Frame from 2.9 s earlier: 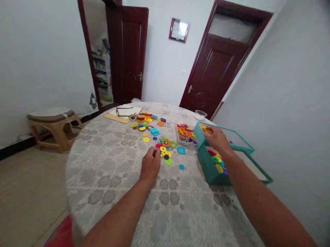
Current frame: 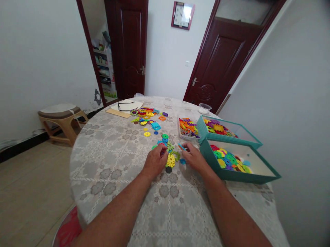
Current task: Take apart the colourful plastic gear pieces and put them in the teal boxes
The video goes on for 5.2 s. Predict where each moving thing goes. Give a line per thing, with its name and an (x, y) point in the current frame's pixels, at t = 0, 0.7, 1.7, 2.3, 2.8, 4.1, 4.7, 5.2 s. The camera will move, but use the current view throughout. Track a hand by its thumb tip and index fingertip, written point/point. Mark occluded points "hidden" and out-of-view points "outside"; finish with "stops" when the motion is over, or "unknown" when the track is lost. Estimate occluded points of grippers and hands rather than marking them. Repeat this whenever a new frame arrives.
light blue square frame piece: (182, 148) (184, 145) (230, 122) hidden hidden hidden hidden hidden
light blue square frame piece: hidden hidden hidden (162, 144) (162, 144) (162, 144) (159, 144) (176, 133)
lime green square frame piece: (177, 156) (180, 147) hidden hidden hidden hidden hidden hidden
left hand: (167, 154)/(169, 151) (168, 160)/(171, 157) (156, 147)/(157, 143) (159, 153)/(164, 146) (163, 153)/(164, 156) (151, 147)/(155, 144) stops
right hand: (183, 152)/(180, 148) (184, 152)/(182, 148) (226, 124)/(230, 122) (177, 148)/(170, 141) (177, 152)/(171, 147) (175, 133)/(173, 131) (165, 149)/(161, 148) (179, 134)/(175, 135)

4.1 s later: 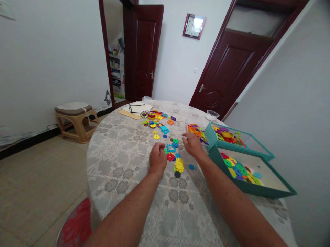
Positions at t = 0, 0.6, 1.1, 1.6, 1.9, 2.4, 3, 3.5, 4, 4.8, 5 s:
light blue square frame piece: (171, 148) (169, 147) (188, 138) (223, 127) (222, 130) (221, 134) stops
bunch of yellow and green gears: (179, 165) (179, 165) (179, 165) (179, 165) (179, 165) (179, 165) (186, 171) (188, 172) (190, 165) (241, 157) (235, 163)
left hand: (161, 150)/(165, 147) (161, 149)/(165, 147) (163, 148)/(165, 146) (162, 148)/(165, 147) (163, 150)/(166, 146) (172, 160)/(169, 150) (180, 169)/(186, 163) (174, 159)/(176, 159) (175, 162)/(177, 162) (173, 155)/(174, 155) (171, 153)/(172, 152)
right hand: (184, 138)/(182, 135) (174, 152)/(170, 151) (192, 139)/(187, 140) (223, 130)/(222, 130) (205, 132)/(202, 128) (172, 145)/(169, 140) (191, 171)/(183, 162) (188, 181)/(186, 165) (194, 167)/(193, 171) (241, 160)/(239, 158) (247, 158)/(242, 150)

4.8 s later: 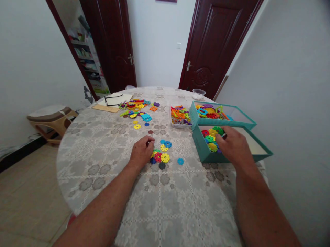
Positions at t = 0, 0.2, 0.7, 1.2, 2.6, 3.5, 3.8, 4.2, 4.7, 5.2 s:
bunch of yellow and green gears: (219, 132) (213, 139) hidden hidden hidden hidden hidden hidden hidden hidden
yellow round gear: (165, 158) (165, 158) (165, 158) (165, 158) (160, 157) (200, 133) (221, 135) hidden hidden hidden
right hand: (219, 135)/(217, 133) (223, 132)/(220, 125) (184, 162)/(182, 162) (179, 167)/(180, 167) (159, 163)/(154, 156) (197, 138)/(200, 136) (228, 135)/(227, 132) (178, 150)/(175, 147) (167, 149)/(169, 145) (165, 152)/(166, 148)

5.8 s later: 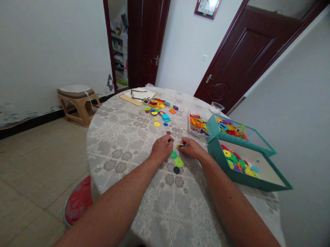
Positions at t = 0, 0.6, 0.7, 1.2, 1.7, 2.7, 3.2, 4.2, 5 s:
lime green round gear: (179, 163) (179, 163) (179, 163) (179, 163) (178, 162) (180, 172) (175, 153) (233, 150) hidden
green round gear: (173, 155) (173, 155) (173, 155) (173, 155) (173, 155) (173, 155) (173, 155) (233, 151) hidden
bunch of blue and yellow gears: (181, 145) (236, 148) (238, 152) hidden hidden hidden hidden hidden hidden
right hand: (180, 148)/(181, 147) (232, 149)/(232, 147) (238, 151)/(237, 147) (184, 168)/(180, 159) (183, 165)/(178, 158) (182, 176)/(180, 175) (177, 159)/(172, 150) (231, 151)/(226, 150) (177, 158)/(172, 154)

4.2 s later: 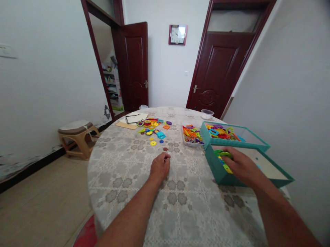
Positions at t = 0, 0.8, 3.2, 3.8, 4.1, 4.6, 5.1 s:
pile of colourful square gear pieces: (151, 126) (151, 126) (156, 134) (167, 160) stops
bunch of lime and purple gear pieces: hidden hidden (138, 127) (138, 127) (138, 127) (138, 131) (152, 140)
left hand: (168, 159)/(170, 159) (167, 160)/(170, 160) (162, 130)/(160, 129) (170, 151)/(170, 143) (147, 135)/(143, 128) (146, 129)/(144, 127) (153, 141)/(155, 135)
right hand: (222, 156)/(220, 156) (177, 174)/(172, 170) (181, 172)/(176, 171) stops

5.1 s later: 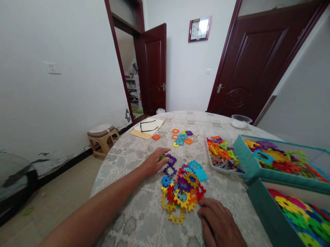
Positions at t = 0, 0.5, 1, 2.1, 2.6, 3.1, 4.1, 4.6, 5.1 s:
pile of colourful square gear pieces: (183, 189) (183, 189) (183, 189) (183, 189) (183, 189) (186, 209) (192, 211) (194, 207) (193, 203)
bunch of lime and purple gear pieces: (166, 160) (169, 167) (169, 167) (169, 167) (169, 167) hidden hidden hidden hidden
orange square gear piece: (156, 137) (158, 138) (170, 153) hidden hidden hidden hidden hidden hidden
bunch of orange, blue and purple pieces: (182, 137) (182, 137) (182, 137) (183, 138) (186, 149) (189, 170) (181, 170) stops
left hand: (168, 159)/(171, 151) (161, 140)/(159, 137) (169, 155)/(171, 157) (192, 133)/(186, 128) (192, 146)/(191, 143) (200, 169)/(197, 164) outside/(184, 211) (186, 213)/(189, 200) (199, 230)/(192, 212)

